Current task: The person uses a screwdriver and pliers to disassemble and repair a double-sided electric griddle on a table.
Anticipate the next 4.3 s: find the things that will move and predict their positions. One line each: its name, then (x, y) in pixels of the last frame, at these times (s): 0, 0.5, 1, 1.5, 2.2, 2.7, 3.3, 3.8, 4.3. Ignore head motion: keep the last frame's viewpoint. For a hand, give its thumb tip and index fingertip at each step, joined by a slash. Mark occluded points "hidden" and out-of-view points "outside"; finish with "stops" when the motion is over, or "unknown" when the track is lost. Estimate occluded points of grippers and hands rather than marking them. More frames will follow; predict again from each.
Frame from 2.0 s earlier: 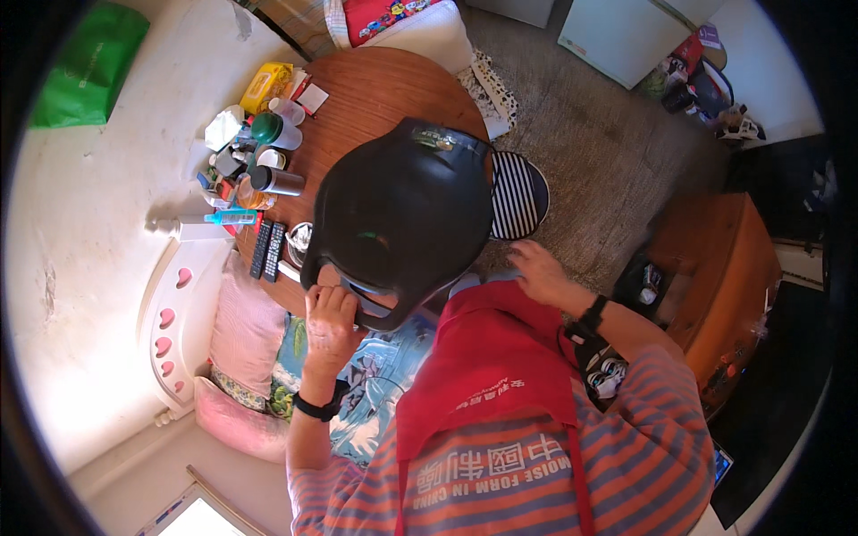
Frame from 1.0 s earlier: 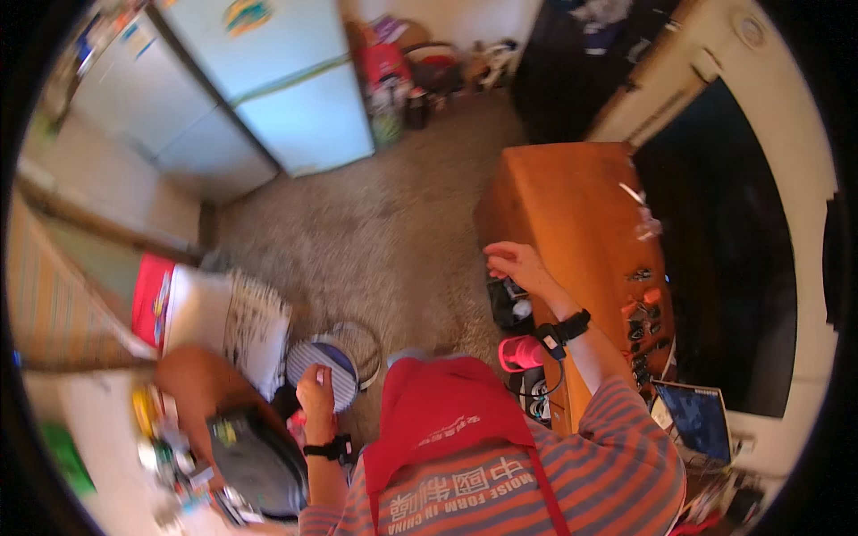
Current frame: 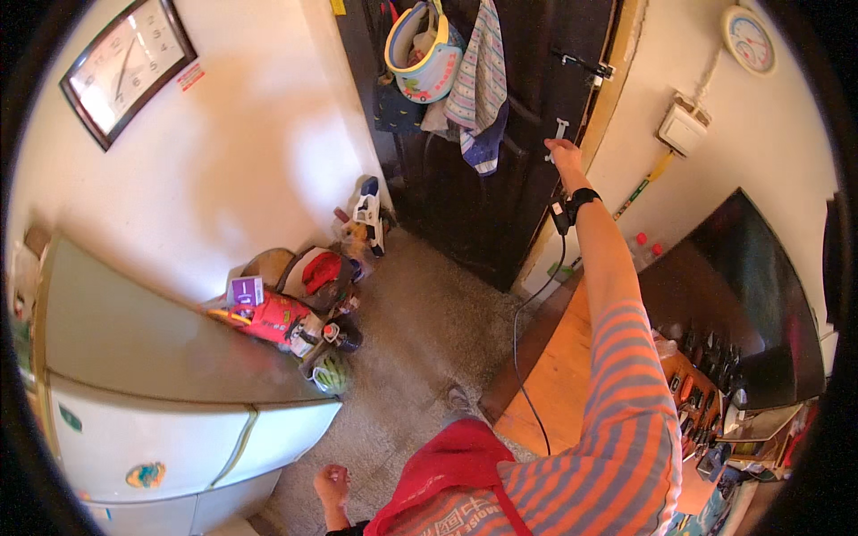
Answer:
dark door: (489, 141) (457, 129) (270, 209) (270, 209) hidden hidden hidden hidden hidden
red and yellow plaid curtain: hidden hidden (485, 97) (389, 16) (485, 72) (520, 93) (569, 127) stops
cream cabinet drawer: hidden hidden hidden hidden hidden (658, 227) (660, 261) (663, 251) (664, 252)
left hand: (341, 470)/(337, 468) (368, 362)/(359, 333) (346, 350)/(336, 330) (381, 217)/(383, 207) (395, 75)/(390, 74) (520, 112)/(518, 113) (647, 161)/(646, 164) (667, 214)/(667, 218) (663, 225)/(664, 236)
right hand: (544, 141)/(548, 145) (465, 242)/(467, 230) (521, 114)/(558, 111) (434, 63)/(435, 65) (512, 106)/(512, 112) (633, 216)/(631, 221) (648, 246)/(646, 256) (657, 221)/(656, 229) (648, 231)/(648, 240)

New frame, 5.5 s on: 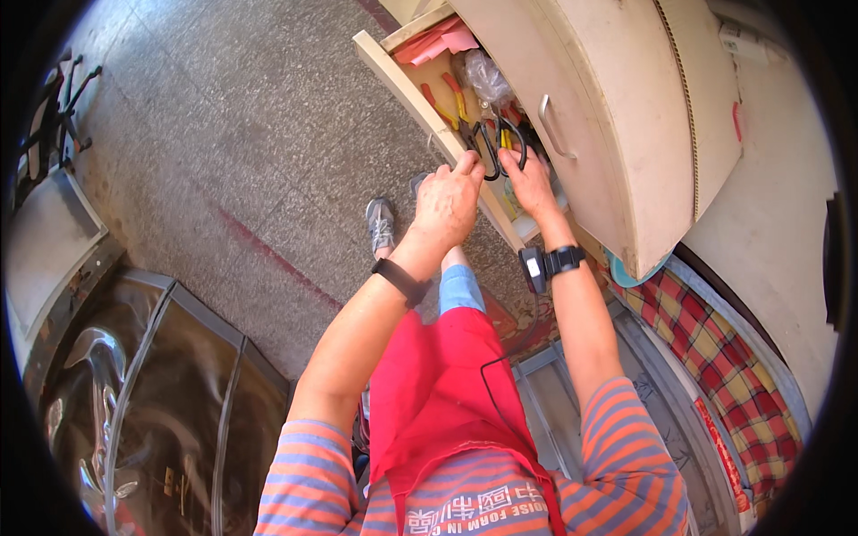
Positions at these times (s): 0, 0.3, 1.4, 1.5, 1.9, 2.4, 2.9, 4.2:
yellow-handled screwdriver: (505, 138) (552, 213) (484, 174) (484, 173) (487, 171) (477, 179) (476, 180) (621, 392)
red and yellow needle-nose pliers: (449, 105) (449, 105) (449, 105) (449, 105) (449, 105) (449, 105) (449, 105) (664, 426)
cream cabinet drawer: (453, 127) (454, 135) (448, 128) (444, 128) (446, 121) (443, 121) (444, 116) (631, 277)
clear plastic bag: (487, 76) (487, 76) (487, 76) (481, 75) (508, 110) (508, 107) (499, 99) hidden
left hand: (465, 192)/(477, 168) (487, 189)/(480, 169) (476, 193)/(476, 182) (475, 193)/(477, 181) (477, 195)/(479, 183) (469, 201)/(465, 195) (468, 202)/(461, 197) (600, 392)/(595, 385)
right hand: (501, 158)/(504, 152) (557, 245)/(553, 232) (489, 117)/(496, 80) (483, 112)/(487, 82) (514, 157)/(517, 149) (517, 165)/(527, 133) (471, 131)/(483, 111) (644, 407)/(641, 378)

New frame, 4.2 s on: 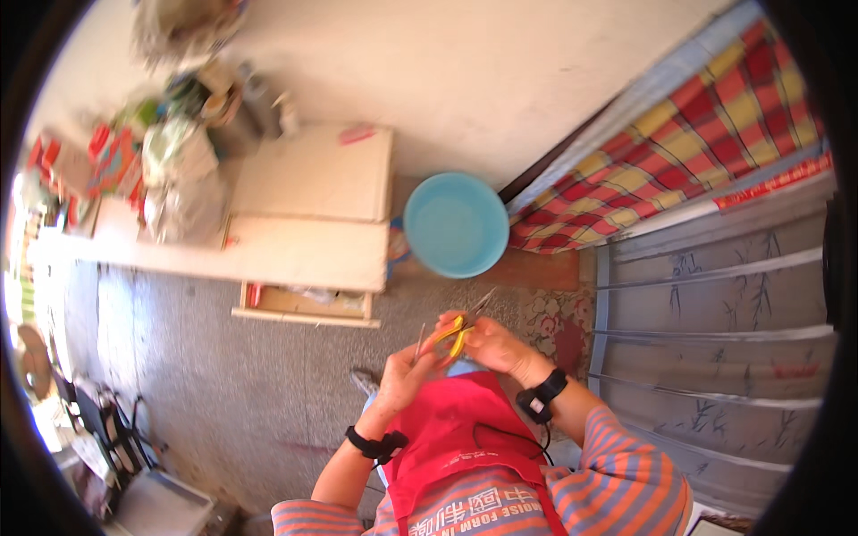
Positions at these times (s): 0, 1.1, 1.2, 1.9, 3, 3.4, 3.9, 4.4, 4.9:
yellow-handled screwdriver: (420, 343) (645, 103) (646, 104) (611, 53) (445, 10) outside outside outside outside
red and yellow needle-nose pliers: (463, 328) hidden hidden (675, 84) outside outside outside outside outside
dark door: hidden (667, 96) (668, 96) (644, 59) hidden hidden hidden hidden hidden
red and yellow plaid curtain: (670, 154) (740, 154) (748, 161) hidden hidden hidden hidden hidden hidden
left hand: (432, 356)/(437, 354) (646, 113)/(650, 112) (646, 111)/(650, 109) (612, 60)/(618, 55) (455, 10)/(453, 13) outside/(411, 2) outside outside outside
right hand: (470, 330)/(445, 318) (735, 198)/(735, 192) (746, 205)/(747, 201) (667, 106)/(665, 109) outside outside outside outside outside

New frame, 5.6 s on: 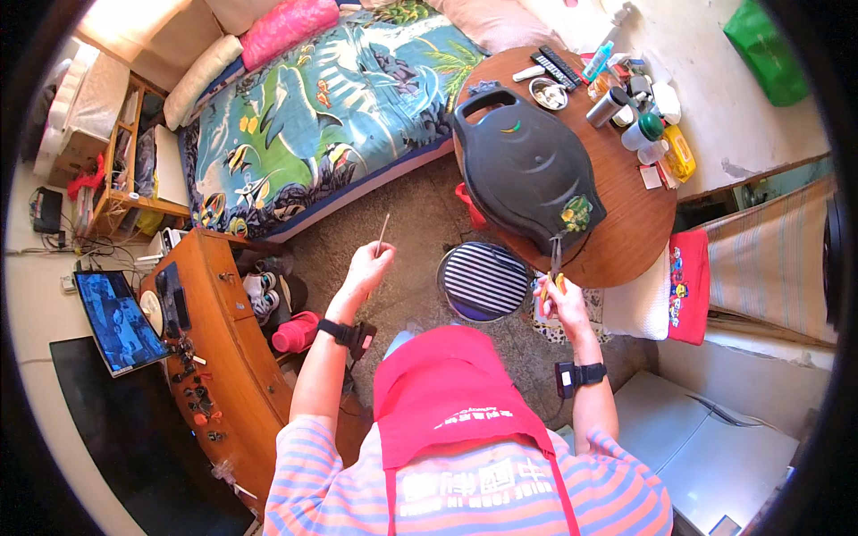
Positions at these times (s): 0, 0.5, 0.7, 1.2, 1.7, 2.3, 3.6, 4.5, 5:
black electric griddle: (528, 172) (528, 172) (520, 173) (522, 168) (514, 161) (526, 143) (553, 209) (554, 221) (555, 220)
yellow-handled screwdriver: (382, 236) (428, 135) (442, 127) (473, 110) (474, 103) (496, 69) (508, 147) (573, 193) (562, 198)
red and yellow needle-nose pliers: (556, 268) (620, 195) (615, 193) hidden hidden (602, 199) stops
small metal bowl with scraps: (548, 94) (548, 94) (548, 94) (548, 94) (566, 97) stops
left hand: (390, 256)/(391, 258) (433, 158)/(427, 159) (459, 137)/(446, 134) (464, 142)/(456, 130) (465, 139)/(455, 134) (485, 105)/(508, 114) (489, 163)/(494, 163) (542, 229)/(558, 246) (533, 230)/(546, 250)
right hand: (549, 281)/(543, 285) (609, 209)/(605, 222) (619, 205)/(617, 217) (609, 183)/(616, 188) (571, 124)/(570, 136) (522, 104)/(534, 106) (676, 181)/(676, 192) (711, 235)/(709, 243) unknown

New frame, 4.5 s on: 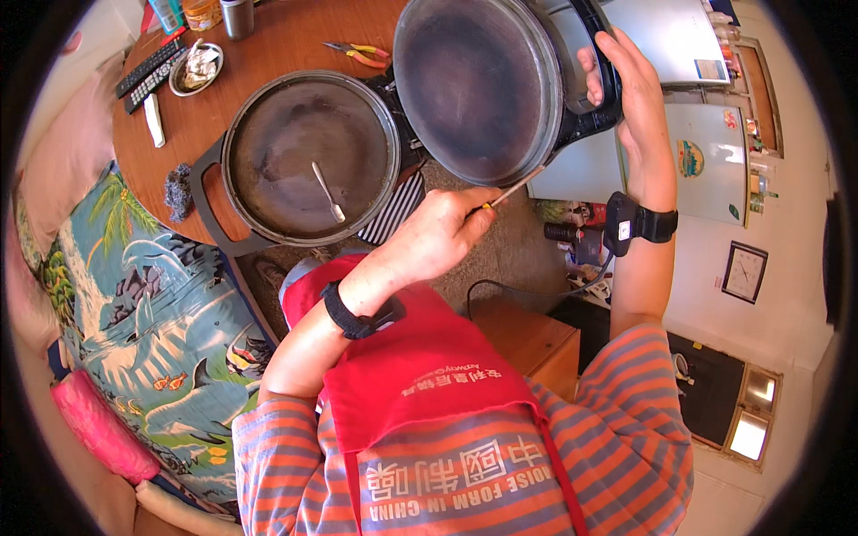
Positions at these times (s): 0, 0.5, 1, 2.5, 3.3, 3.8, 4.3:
yellow-handled screwdriver: (507, 193) (501, 205) (308, 182) (273, 191) stops
gray toothbrush: (327, 192) (327, 192) (327, 192) (480, 64) (418, 166) (413, 162) (414, 174)
left hand: (489, 216)/(501, 195) (479, 221)/(493, 205) (289, 209)/(294, 189) (589, 112)/(608, 113) (589, 92)/(618, 107) (595, 86)/(620, 101) (589, 95)/(619, 108)

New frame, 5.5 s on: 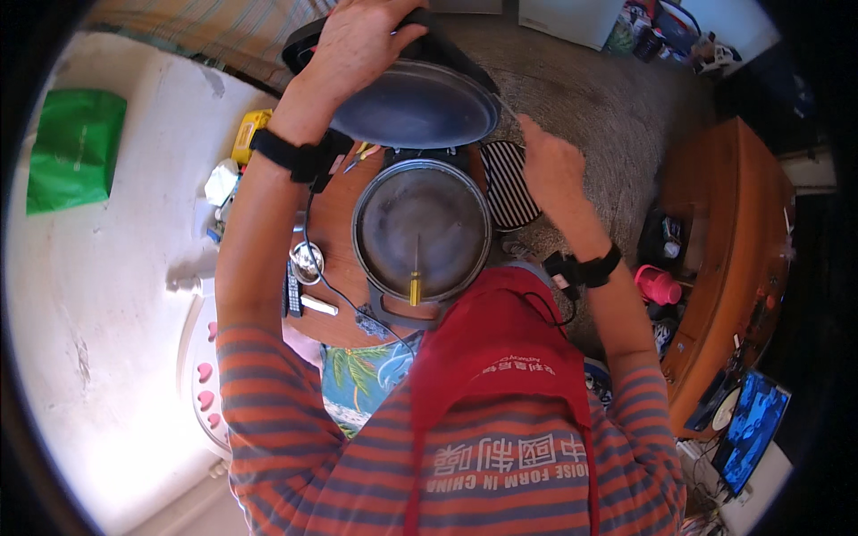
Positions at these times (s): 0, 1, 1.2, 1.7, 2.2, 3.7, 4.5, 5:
black electric griddle: (418, 181) (407, 169) (405, 170) (386, 178) (434, 170) (438, 162) (433, 164) (440, 160)
yellow-handled screwdriver: (416, 276) (416, 276) (416, 276) (416, 276) (416, 276) (382, 172) (398, 161) (406, 165)
gray toothbrush: (507, 110) (493, 85) (492, 79) (516, 66) hidden hidden hidden hidden
left hand: (425, 26)/outside outside outside outside (350, 159)/(345, 154) (391, 187)/(384, 193) (411, 165)/(416, 180) (423, 171)/(425, 185)
right hand: (533, 147)/(526, 120) (511, 106)/(503, 85) (509, 99)/(501, 78) (526, 87)/(523, 75) outside outside outside outside

